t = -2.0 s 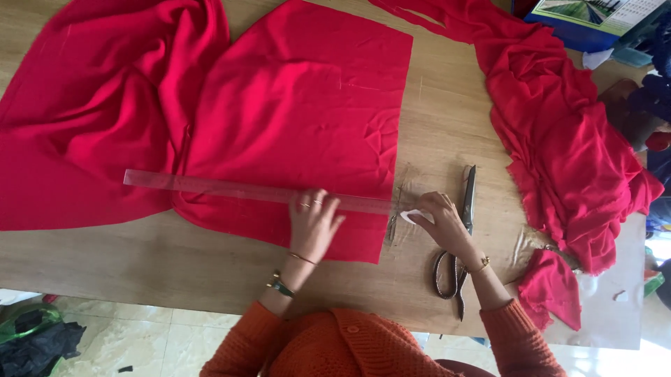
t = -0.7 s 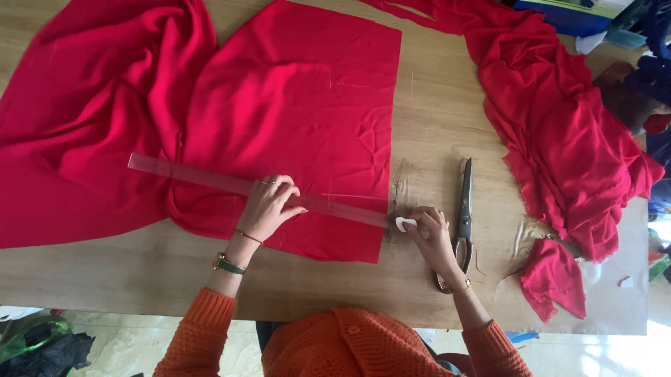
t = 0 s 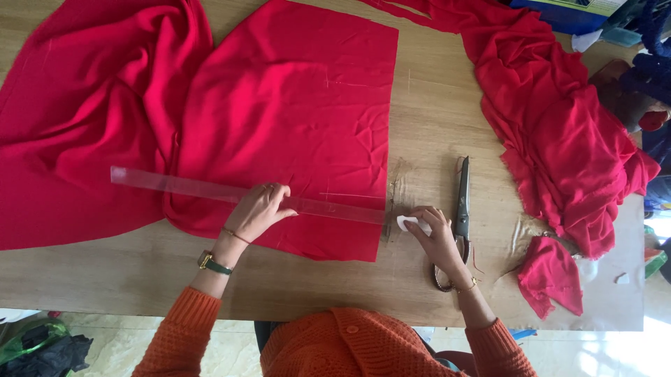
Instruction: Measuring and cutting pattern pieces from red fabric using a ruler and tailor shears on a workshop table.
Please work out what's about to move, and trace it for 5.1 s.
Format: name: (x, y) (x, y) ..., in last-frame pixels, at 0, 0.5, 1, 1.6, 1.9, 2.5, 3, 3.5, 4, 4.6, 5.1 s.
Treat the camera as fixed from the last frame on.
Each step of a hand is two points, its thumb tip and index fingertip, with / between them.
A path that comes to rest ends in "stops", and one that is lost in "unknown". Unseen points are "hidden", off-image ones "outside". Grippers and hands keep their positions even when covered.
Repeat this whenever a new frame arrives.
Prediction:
long clear ruler: (263, 198) (256, 187) (258, 193) (269, 188) (272, 186) (271, 191) (271, 191) (269, 191) (269, 191) stops
white tailor's chalk: (407, 222) (396, 208) (387, 211) (420, 199) (423, 196) (426, 190) (429, 188) (426, 189) (426, 189) stops
left hand: (292, 213)/(286, 197) (271, 197)/(263, 176) (276, 201)/(272, 185) (289, 195)/(287, 178) stops
right hand: (405, 223)/(408, 221) (397, 209)/(397, 203) (386, 214)/(388, 211) (420, 199)/(421, 197) (425, 197)/(425, 196) (429, 190)/(429, 187) (433, 187)/(431, 186) (430, 188)/(428, 187) (429, 190)/(427, 187) stops

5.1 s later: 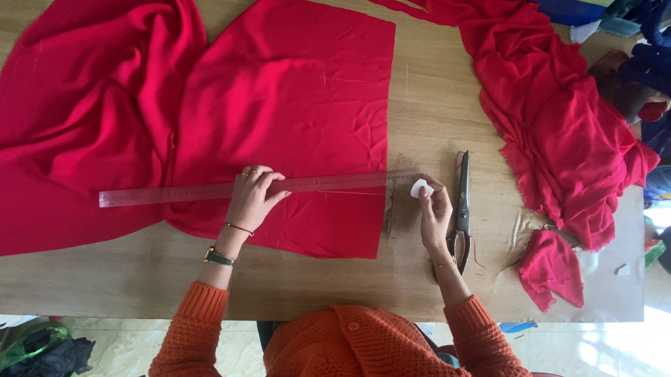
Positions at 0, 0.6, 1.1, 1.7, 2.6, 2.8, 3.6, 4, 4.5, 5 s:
white tailor's chalk: (420, 188) (422, 190) (418, 190) (332, 196) (427, 186) (422, 184) (423, 204) (419, 229) stops
left hand: (285, 194)/(282, 179) (285, 191)/(282, 179) (284, 191)/(282, 178) (345, 178)/(342, 183) (336, 179)/(354, 186) (328, 190)/(334, 183) (285, 201)/(280, 185) stops
right hand: (423, 189)/(422, 186) (425, 189)/(423, 188) (419, 191)/(419, 189) (335, 202)/(333, 200) (424, 187)/(427, 184) (416, 182)/(425, 178) (424, 201)/(423, 203) (421, 229)/(421, 227) stops

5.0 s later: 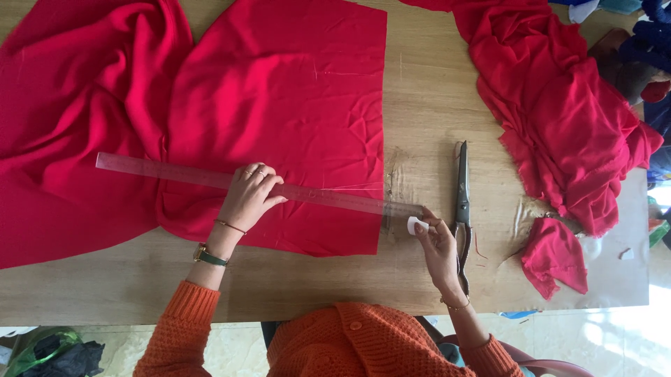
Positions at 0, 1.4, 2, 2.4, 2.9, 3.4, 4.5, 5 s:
long clear ruler: (261, 187) (259, 190) (260, 190) (260, 190) (252, 189) (252, 188) (264, 188) (264, 82)
white tailor's chalk: (416, 225) (416, 222) (416, 222) (415, 222) (342, 188) (347, 189) (431, 212) (433, 100)
left hand: (281, 200)/(278, 183) (281, 200)/(278, 185) (282, 200)/(278, 184) (283, 202)/(279, 184) (348, 234)/(339, 204) (357, 236)/(347, 203) (285, 200)/(276, 183) (292, 98)/(282, 78)
right hand: (417, 224)/(418, 224) (416, 221)/(417, 219) (417, 221)/(418, 219) (417, 221)/(418, 220) (338, 188)/(338, 183) (346, 191)/(347, 187) (436, 209)/(430, 210) (435, 94)/(433, 96)

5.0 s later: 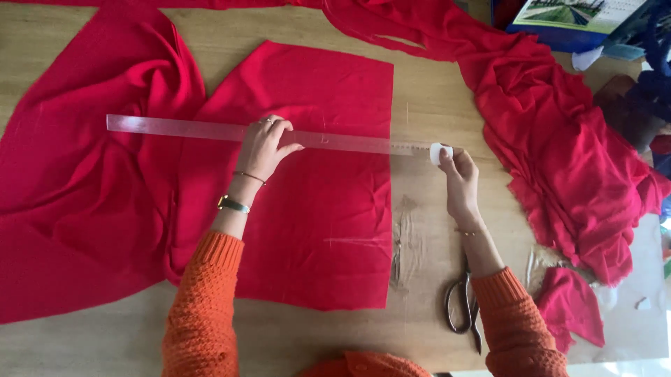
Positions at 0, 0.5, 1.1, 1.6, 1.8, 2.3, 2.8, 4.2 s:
long clear ruler: (273, 136) (271, 126) (270, 124) (268, 124) (269, 123) (268, 124) (272, 125) (273, 125)
white tailor's chalk: (439, 154) (429, 137) (427, 134) (424, 136) (422, 137) (390, 127) (324, 115) (423, 136)
left hand: (299, 148)/(290, 130) (297, 138)/(288, 122) (296, 137)/(287, 120) (297, 137)/(295, 122) (304, 137)/(305, 128) (371, 161)/(355, 133) (374, 165)/(358, 133) (303, 137)/(295, 120)
right hand: (441, 148)/(439, 150) (433, 132)/(431, 136) (430, 129)/(428, 130) (425, 131)/(424, 129) (424, 133)/(425, 133) (389, 126)/(393, 120) (321, 117)/(323, 113) (423, 133)/(426, 130)

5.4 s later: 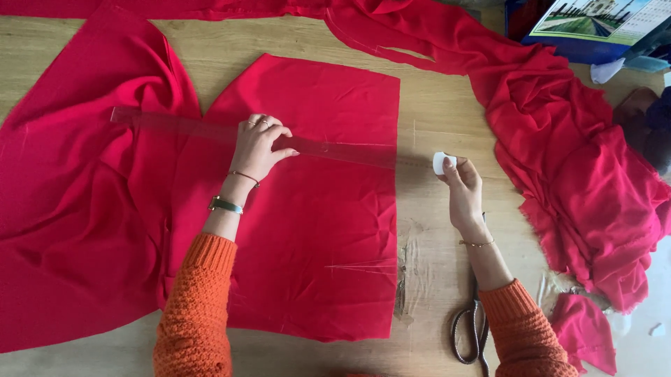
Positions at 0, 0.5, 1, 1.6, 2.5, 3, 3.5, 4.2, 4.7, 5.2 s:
long clear ruler: (276, 140) (275, 140) (273, 140) (272, 140) (269, 141) (270, 141) (269, 142) (272, 140) (262, 134) (260, 136)
white tailor's chalk: (443, 163) (440, 162) (437, 164) (433, 163) (401, 151) (326, 135) (430, 155) (447, 163) (437, 120) (433, 121)
left hand: (294, 152)/(288, 136) (292, 153)/(288, 138) (290, 153)/(289, 139) (289, 149)/(288, 137) (296, 154)/(303, 146) (361, 187)/(347, 159) (362, 185)/(349, 157) (295, 153)/(287, 137) (288, 142)/(278, 126) (287, 144)/(276, 128)
right hand: (446, 158)/(443, 160) (442, 158)/(440, 157) (439, 158)/(437, 157) (434, 159)/(432, 157) (402, 150)/(405, 140) (323, 137)/(326, 132) (427, 158)/(431, 151) (448, 161)/(447, 163) (439, 116)/(440, 125) (435, 116)/(435, 122)

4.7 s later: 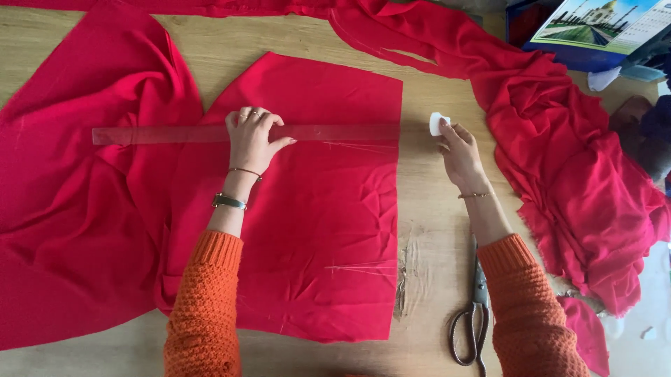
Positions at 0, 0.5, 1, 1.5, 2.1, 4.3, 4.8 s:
white tailor's chalk: (438, 124) (434, 124) (434, 124) (429, 125) (338, 145) (447, 166) (447, 166)
left hand: (290, 141)/(280, 125) (288, 143)/(278, 127) (287, 139)/(277, 128) (290, 138)/(288, 126) (329, 135)/(339, 131) (238, 142)/(231, 129) (232, 139)/(227, 128)
right hand: (441, 120)/(442, 129) (437, 119)/(437, 126) (437, 120)/(437, 128) (431, 122)/(431, 126) (336, 145)/(343, 144) unknown

